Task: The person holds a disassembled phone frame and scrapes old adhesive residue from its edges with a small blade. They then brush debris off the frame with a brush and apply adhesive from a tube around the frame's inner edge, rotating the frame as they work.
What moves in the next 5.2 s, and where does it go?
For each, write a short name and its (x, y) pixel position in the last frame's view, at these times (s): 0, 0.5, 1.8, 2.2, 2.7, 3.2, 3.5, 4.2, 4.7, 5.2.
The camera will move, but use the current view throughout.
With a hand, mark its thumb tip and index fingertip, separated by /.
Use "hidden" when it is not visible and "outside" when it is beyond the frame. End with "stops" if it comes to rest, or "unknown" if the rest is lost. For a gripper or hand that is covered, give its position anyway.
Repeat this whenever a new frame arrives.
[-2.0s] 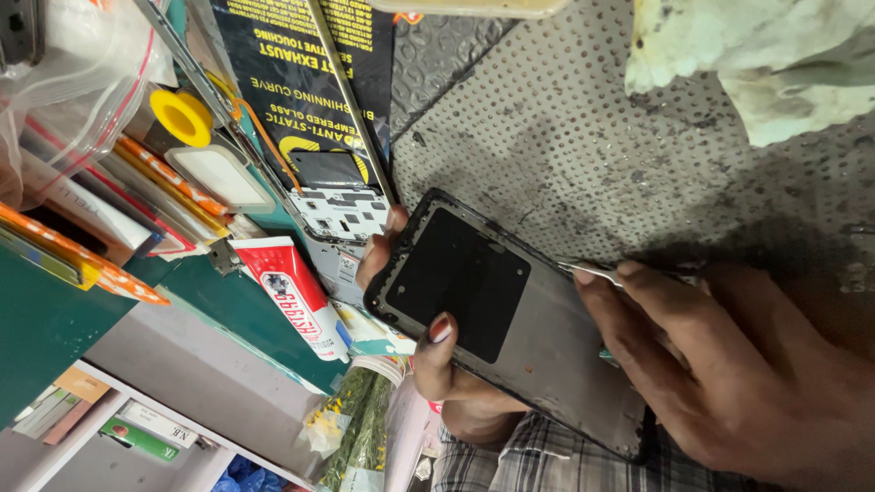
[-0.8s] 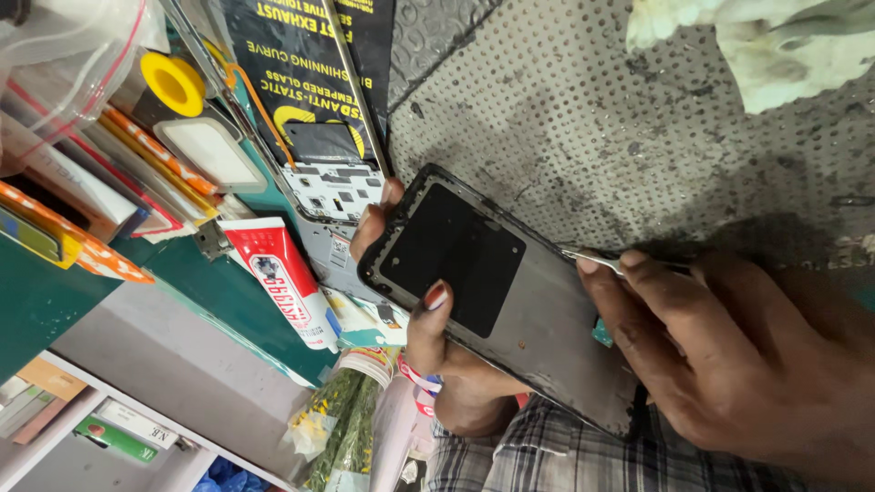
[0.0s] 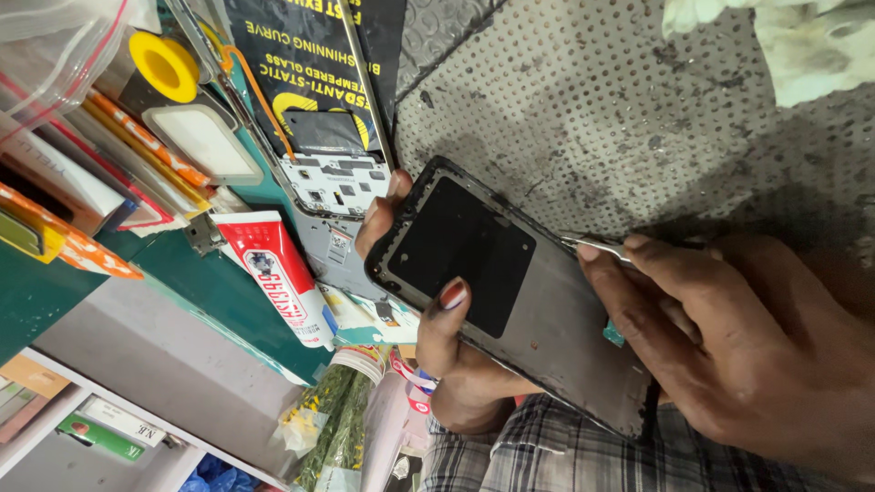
phone frame with black patch: (511, 297) (511, 296) (520, 299) (495, 337) (534, 439) (540, 444) (551, 449) (555, 456) (552, 429) (492, 404)
metal tweezers: (623, 251) (649, 247) (662, 280) (846, 300) stops
green and black toothbrush: hidden hidden hidden hidden hidden outside outside outside outside (784, 418)
left hand: (571, 373)/(451, 294) (577, 369)/(452, 290) (600, 371)/(454, 285) (391, 379)/(326, 262) (437, 466)/(352, 333) (471, 468)/(371, 343) (484, 472)/(384, 356) (475, 482)/(389, 363) (464, 448)/(383, 336) (443, 454)/(328, 374)
right hand: (636, 300)/(596, 258) (640, 315)/(602, 259) (639, 337)/(635, 271) outside outside (859, 432)/(862, 392) (673, 480)/(656, 453) (755, 355)/(796, 342) outside (794, 356)/(838, 351)

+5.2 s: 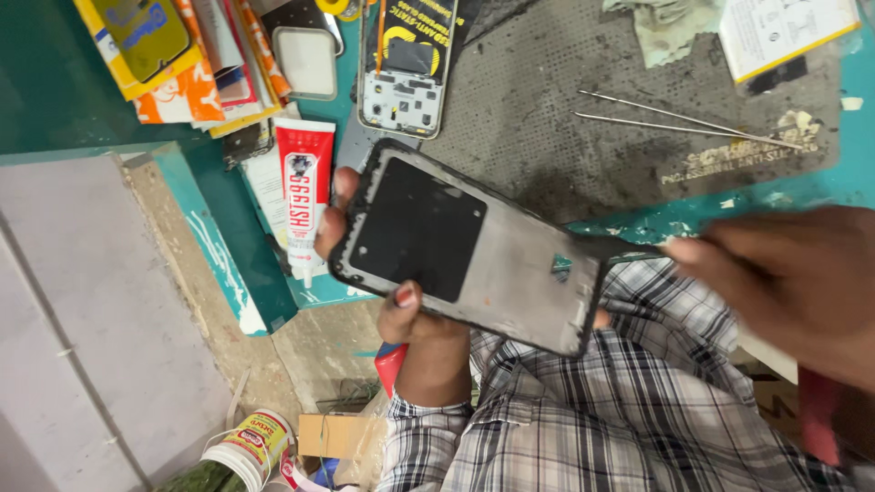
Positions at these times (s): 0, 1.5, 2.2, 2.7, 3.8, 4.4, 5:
phone frame with black patch: (468, 249) (543, 274) (551, 190) (549, 177) stops
metal tweezers: (681, 123) (681, 123) (681, 123) (681, 123) (725, 44) (704, 88) (704, 88)
green and black toothbrush: (656, 251) (824, 24) stops
red and white adhesive tube: (304, 191) (304, 191) (304, 191) (304, 191) (304, 178) (295, 221) (599, 278)
small white nozzle cap: (306, 279) (306, 279) (306, 279) (306, 279) hidden hidden (474, 281)
left hand: (420, 289)/(341, 209) (612, 342)/(484, 259) (466, 281)/(459, 288) (731, 372)/(761, 306) (324, 245)/(308, 249) (299, 280)/(219, 281) (518, 354)/(484, 274)
right hand: (660, 240)/(686, 256) (667, 218)/(708, 228) (597, 212)/(592, 151) (681, 197)/(600, 193) (818, 114)/(823, 88) (678, 200)/(686, 155) (686, 246)/(641, 226)

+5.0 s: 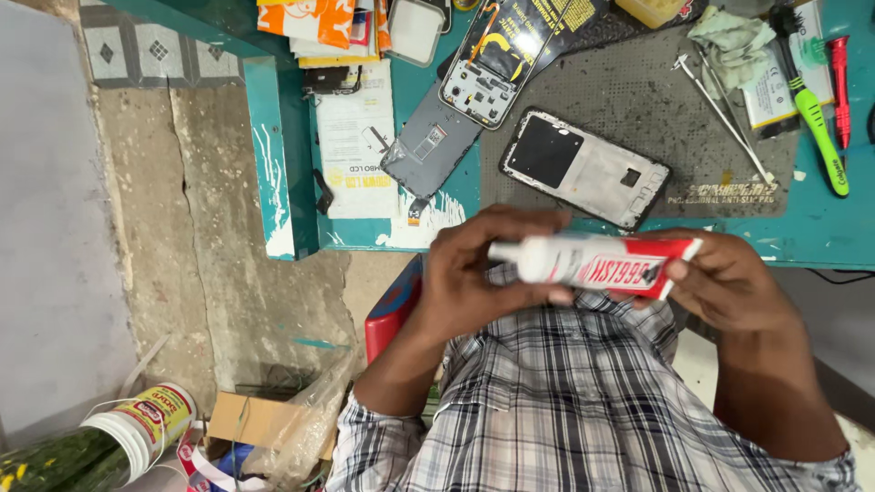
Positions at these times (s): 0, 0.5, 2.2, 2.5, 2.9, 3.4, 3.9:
red and white adhesive tube: (606, 264) (587, 237) (821, 224) (806, 231) (757, 218) (691, 214) (685, 219)
small white nozzle cap: (500, 251) (481, 190) (415, 99) stops
stained pale green rag: (733, 48) (733, 48) (733, 48) (732, 90) (778, 63) (782, 101) (825, 109)
left hand: (559, 289)/(553, 221) (501, 188)/(501, 188) unknown
right hand: (665, 258)/(634, 239) (634, 266)/(617, 233) (835, 303)/(811, 275) (822, 306)/(803, 280) (798, 276)/(770, 250) (746, 259)/(717, 227) (744, 257)/(714, 239)

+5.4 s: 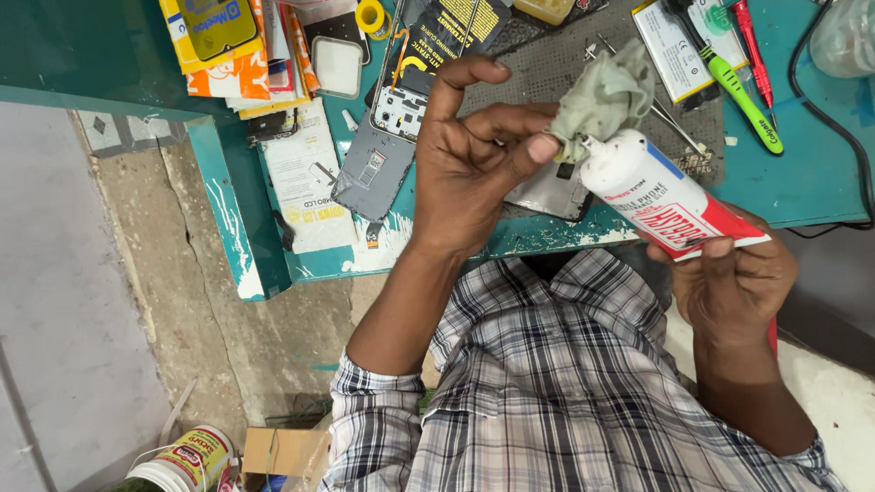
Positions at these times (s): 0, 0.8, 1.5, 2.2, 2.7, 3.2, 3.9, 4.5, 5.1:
phone frame with black patch: (544, 190) (544, 190) (544, 190) (544, 190) (544, 190) (544, 190) (524, 134) (516, 133) (480, 201)
red and white adhesive tube: (663, 198) (656, 204) (621, 204) (716, 152) (734, 138) (609, 109) (604, 109) (579, 122) (625, 214)
stained pale green rag: (606, 98) (583, 108) (532, 117) (284, 174) (270, 181) stops
left hand: (547, 144)/(503, 79) (541, 141)/(488, 135) (505, 163)/(458, 149) (274, 184)/(269, 173) (348, 210)/(328, 217) (513, 218)/(461, 196) (534, 195)/(477, 126) (590, 218)/(500, 93) (543, 298)/(420, 155)
right hand: (721, 237)/(698, 208) (707, 253)/(703, 222) (685, 227)/(652, 209) (780, 212)/(732, 189) (781, 204)/(741, 178) (668, 145)/(647, 129) (656, 153)/(638, 133) (638, 165)/(615, 143) (683, 260)/(683, 227)

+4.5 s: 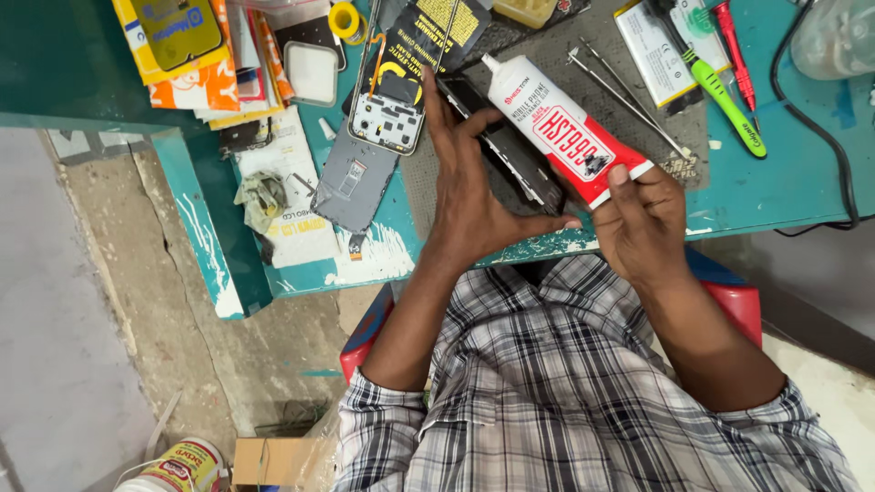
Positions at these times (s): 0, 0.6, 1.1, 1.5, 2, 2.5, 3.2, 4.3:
phone frame with black patch: (503, 144) (471, 192) (475, 205) (484, 212) (475, 194) (467, 191) stops
red and white adhesive tube: (563, 130) (610, 217) (596, 282) (619, 276) (603, 226) (538, 191) (537, 186) (551, 188)
left hand: (577, 224)/(486, 105) (535, 305)/(410, 172) (547, 319)/(415, 199) (546, 326)/(439, 213) (555, 307)/(429, 194) (538, 288)/(402, 170) (546, 286)/(411, 168) (546, 292)/(420, 167)
right hand: (622, 171)/(599, 150) (668, 262)/(666, 229) (665, 305)/(662, 275) (681, 283)/(677, 244) (662, 262)/(659, 212) (606, 245)/(591, 191) (609, 240)/(581, 179) (635, 244)/(588, 183)

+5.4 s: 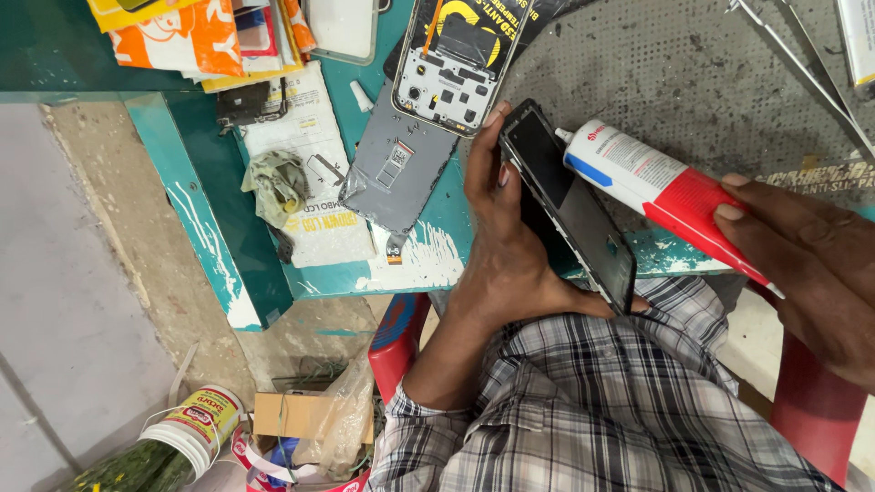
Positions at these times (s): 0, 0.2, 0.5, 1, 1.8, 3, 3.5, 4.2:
phone frame with black patch: (567, 206) (568, 206) (566, 207) (566, 208) (564, 208) (551, 212) (537, 209) (532, 209)
red and white adhesive tube: (663, 195) (667, 201) (670, 209) (678, 224) (686, 257) (696, 298) (680, 288) (669, 286)
left hand: (641, 309)/(509, 170) (639, 309)/(507, 169) (640, 311)/(506, 174) (640, 314)/(504, 180) (637, 317)/(495, 175) (611, 316)/(456, 189) (602, 303)/(426, 188) (601, 303)/(420, 184)
right hand: (764, 251)/(732, 206) (764, 258)/(738, 212) (747, 281)/(740, 222) (741, 308)/(743, 238) (760, 289)/(745, 268) (779, 328)/(768, 293) (747, 344)/(745, 297) (731, 330)/(731, 304)

